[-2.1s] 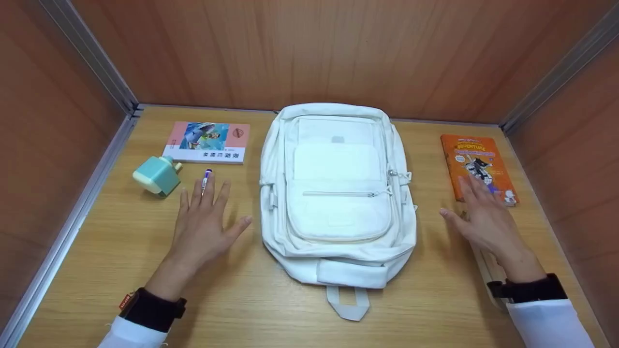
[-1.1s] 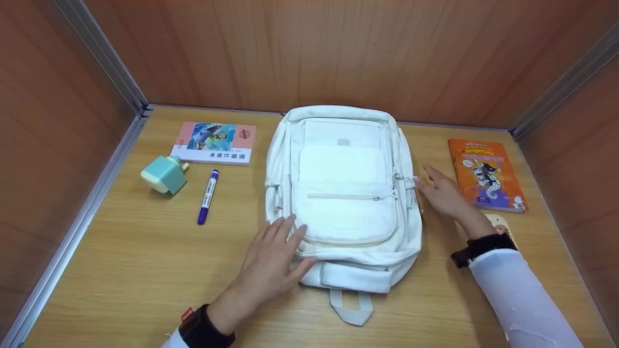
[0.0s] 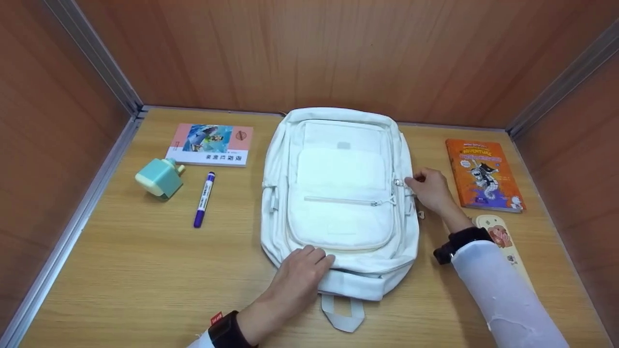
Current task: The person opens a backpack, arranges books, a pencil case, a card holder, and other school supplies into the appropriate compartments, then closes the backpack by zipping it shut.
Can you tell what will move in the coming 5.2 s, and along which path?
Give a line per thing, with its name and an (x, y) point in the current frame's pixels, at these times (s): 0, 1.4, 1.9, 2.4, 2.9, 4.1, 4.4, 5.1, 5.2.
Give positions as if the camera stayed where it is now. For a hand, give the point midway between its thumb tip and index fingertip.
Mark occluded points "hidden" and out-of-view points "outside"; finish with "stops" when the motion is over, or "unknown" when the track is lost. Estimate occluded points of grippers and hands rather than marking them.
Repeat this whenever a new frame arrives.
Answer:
white backpack: (339, 201) (338, 201) (341, 198) (345, 194) (349, 192) (356, 191) stops
left hand: (319, 265) (287, 247) (273, 231) (267, 211) (268, 195) (276, 169) (279, 165) (293, 175) (297, 188)
right hand: (404, 181) (408, 206) (412, 217) (403, 231) (394, 243) (378, 256) stops

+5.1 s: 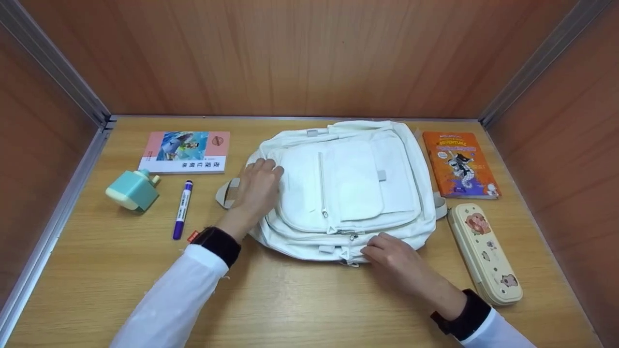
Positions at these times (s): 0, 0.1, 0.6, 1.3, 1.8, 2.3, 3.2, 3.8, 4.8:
left hand: (273, 178) (278, 192) (316, 264) (330, 264) (329, 261) (331, 263) (286, 265) (245, 242) (242, 221)

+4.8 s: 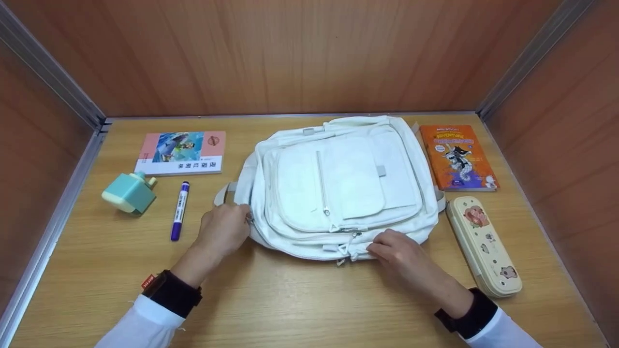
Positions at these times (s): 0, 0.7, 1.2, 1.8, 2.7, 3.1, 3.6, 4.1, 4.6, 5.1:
left hand: (240, 220) (246, 225) (238, 217) (244, 237) (274, 264) (287, 270) (300, 277) (305, 277) (299, 269) (273, 248)
right hand: (366, 252) (366, 253) (366, 253) (377, 240) (394, 220) (401, 212) (402, 203) (369, 226) (330, 265) (340, 269)

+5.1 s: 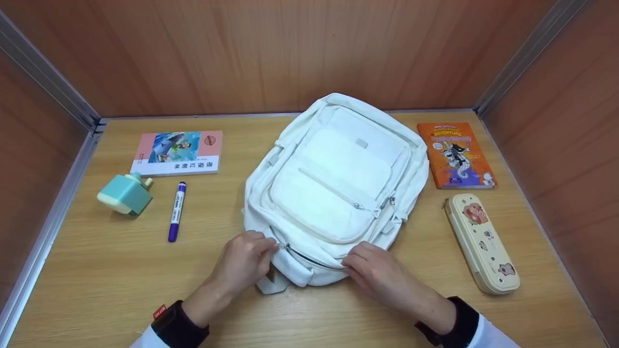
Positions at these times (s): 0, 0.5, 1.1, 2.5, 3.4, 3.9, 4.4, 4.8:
white backpack: (336, 189) (337, 191) (336, 192) (321, 191) stops
left hand: (272, 248) (254, 227) (234, 212) (235, 254) (253, 269) (264, 272) (250, 256) (237, 240)
right hand: (339, 269) (346, 273) (352, 271) (366, 237) (353, 249) (320, 252) (328, 254) (330, 254)

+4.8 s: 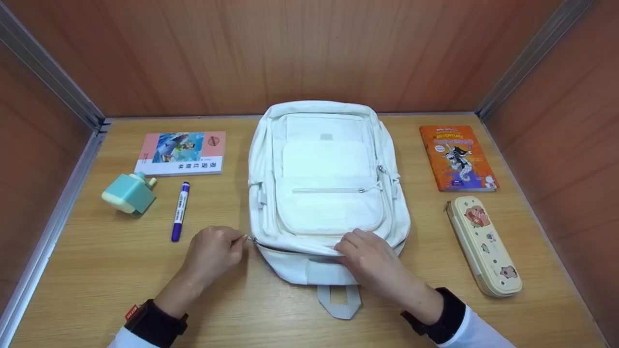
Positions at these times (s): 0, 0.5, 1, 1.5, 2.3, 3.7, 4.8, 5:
pink and white book: (181, 153) (181, 153) (181, 153) (181, 153) (181, 153) (207, 146) stops
left hand: (240, 240) (236, 222) (232, 208) (234, 194) (211, 175) (211, 183) (202, 165) (199, 163)
right hand: (333, 254) (333, 255) (333, 255) (333, 256) (336, 248) (341, 248) stops

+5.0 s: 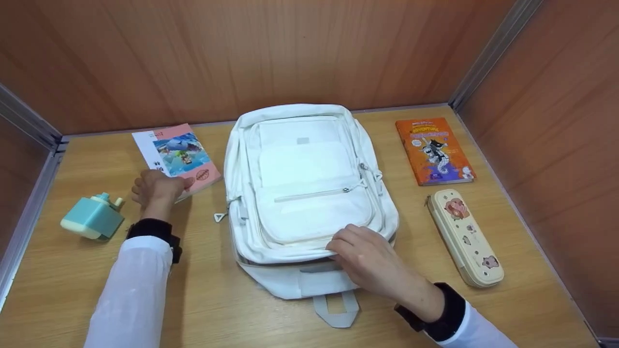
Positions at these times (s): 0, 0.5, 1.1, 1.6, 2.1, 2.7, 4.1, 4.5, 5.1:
pink and white book: (177, 159) (179, 158) (179, 157) (176, 151) (200, 166) (253, 248) (307, 246) hidden hidden
left hand: (170, 178) (158, 169) (158, 170) (155, 165) (171, 185) (208, 248) (280, 222) unknown
right hand: (327, 254) (325, 254) (325, 253) (325, 250) (322, 246) (323, 234) stops

